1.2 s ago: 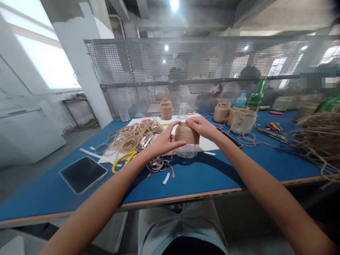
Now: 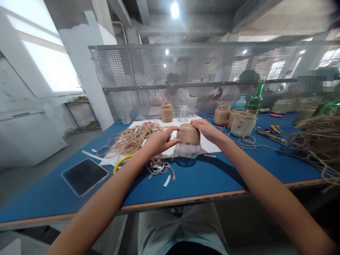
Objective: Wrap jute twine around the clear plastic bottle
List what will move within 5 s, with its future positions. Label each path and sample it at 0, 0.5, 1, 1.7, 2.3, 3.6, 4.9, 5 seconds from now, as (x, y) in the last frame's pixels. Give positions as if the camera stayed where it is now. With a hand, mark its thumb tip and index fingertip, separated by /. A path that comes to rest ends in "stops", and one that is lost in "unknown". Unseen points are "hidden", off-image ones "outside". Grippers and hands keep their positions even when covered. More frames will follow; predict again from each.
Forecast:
clear jar wrapped in jute twine: (188, 140) (188, 141) (189, 142) (192, 145) (195, 143) (196, 143) (192, 139) (193, 139)
left hand: (179, 141)/(178, 131) (177, 141)/(176, 141) (182, 143)/(180, 129) (188, 148)/(185, 132) (185, 145)/(183, 131) (187, 146)/(180, 147) (183, 140)/(181, 143) (184, 141)/(182, 143)
right hand: (190, 122)/(190, 130) (190, 122)/(190, 130) (192, 124)/(191, 130) (189, 125)/(198, 133) (195, 122)/(197, 131) (192, 126)/(205, 131) (193, 120)/(195, 130) (192, 121)/(193, 130)

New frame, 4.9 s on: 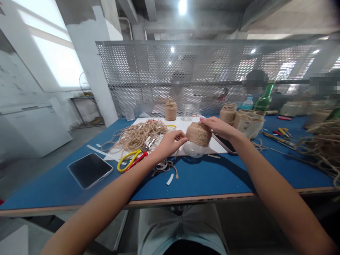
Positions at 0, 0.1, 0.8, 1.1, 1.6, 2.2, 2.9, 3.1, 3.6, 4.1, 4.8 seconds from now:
loose strand of jute twine: (175, 167) (175, 167) (174, 167) (174, 167) (174, 167) (174, 167) (174, 167) (174, 166) (174, 166) (178, 154) (174, 167)
left hand: (187, 139)/(185, 142) (189, 140)/(187, 142) (188, 140)/(187, 143) (189, 140)/(187, 143) (186, 139)/(186, 141) (186, 139)/(185, 143) (191, 141)/(185, 146) (190, 143)/(186, 147) (191, 143)/(187, 146) (184, 136)/(182, 140) (185, 145)/(192, 144)
right hand: (199, 119)/(200, 130) (198, 120)/(198, 130) (200, 122)/(203, 131) (201, 123)/(206, 132) (201, 124)/(208, 131) (200, 124)/(205, 130) stops

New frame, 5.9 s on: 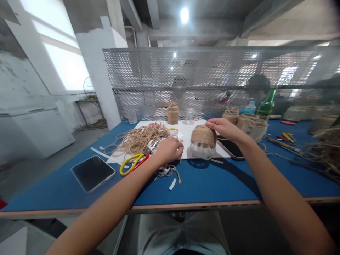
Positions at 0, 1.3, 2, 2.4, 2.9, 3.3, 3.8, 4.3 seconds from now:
clear jar wrapped in jute twine: (203, 142) (219, 152) (199, 134) stops
left hand: (181, 148)/(181, 150) (179, 154)/(180, 157) (176, 150)/(176, 153) (160, 125)/(160, 127) (154, 137)/(150, 139) (152, 127)/(153, 126) (169, 143)/(166, 144) (160, 136)/(168, 133)
right hand: (206, 124)/(209, 131) (220, 128)/(220, 137) (198, 125)/(199, 131) unknown

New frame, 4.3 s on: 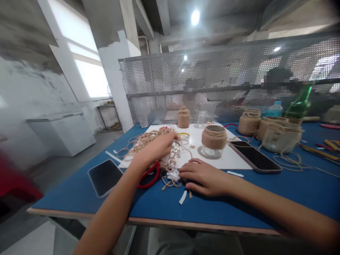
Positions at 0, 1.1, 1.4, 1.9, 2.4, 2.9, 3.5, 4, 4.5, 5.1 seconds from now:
bunch of white paper strips: hidden hidden (168, 134) (166, 142) (165, 149) (163, 156) (150, 164) (164, 159) (166, 135) (167, 150)
left hand: (170, 143)/(178, 140) (162, 148)/(162, 149) (165, 133)/(166, 134) (171, 156)/(169, 157) (169, 160)/(168, 159) (170, 145)/(164, 148) (159, 151)/(162, 150) (169, 146)/(168, 148) (167, 134)/(164, 140) (167, 153)/(167, 154)
right hand: (188, 186)/(180, 181) (178, 150)/(179, 151) (190, 137)/(192, 144) (185, 153)/(188, 155) (189, 157)/(191, 159) (192, 148)/(196, 152) (183, 165)/(182, 162) (181, 167)/(183, 165) (178, 171)/(176, 171) (180, 168)/(179, 166)

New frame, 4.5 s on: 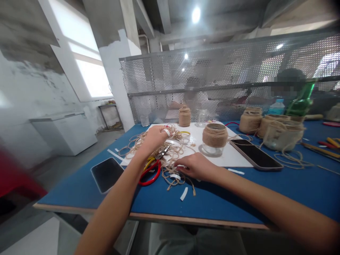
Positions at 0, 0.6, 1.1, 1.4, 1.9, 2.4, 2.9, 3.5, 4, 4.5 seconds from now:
bunch of white paper strips: (167, 133) (168, 148) (167, 153) (168, 142) (175, 149) (179, 153) (176, 166) (173, 138) (175, 137) (197, 181)
left hand: (168, 132)/(165, 138) (168, 151)/(168, 152) (167, 151)/(165, 154) (164, 141)/(167, 141) (173, 152)/(179, 157) (178, 154)/(185, 157) (174, 169)/(181, 170) (171, 135)/(174, 135) (179, 139)/(178, 139) (200, 174)/(201, 173)
right hand: (179, 168)/(177, 168) (181, 166)/(180, 164) (189, 149)/(190, 153) (189, 156)/(185, 154) (186, 163)/(188, 168) (190, 154)/(188, 156) (188, 172)/(185, 172) (193, 146)/(195, 147) (199, 146)/(201, 144) (207, 144)/(208, 142)

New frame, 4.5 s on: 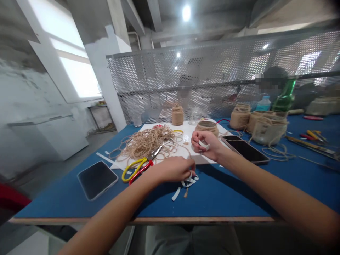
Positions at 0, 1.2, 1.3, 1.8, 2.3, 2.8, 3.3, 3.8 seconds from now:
bunch of white paper strips: (189, 179) (176, 189) (179, 173) (210, 138) (225, 122) (230, 111) (228, 124) (230, 131)
left hand: (192, 173)/(193, 172) (177, 177)/(178, 178) (179, 164)/(180, 163) (204, 132)/(205, 129) (219, 115)/(217, 115) (228, 108)/(223, 110) (228, 119)/(225, 115) (227, 121)/(225, 119)
right hand: (198, 142)/(199, 140) (188, 141)/(191, 142) (185, 140)/(188, 143) unknown

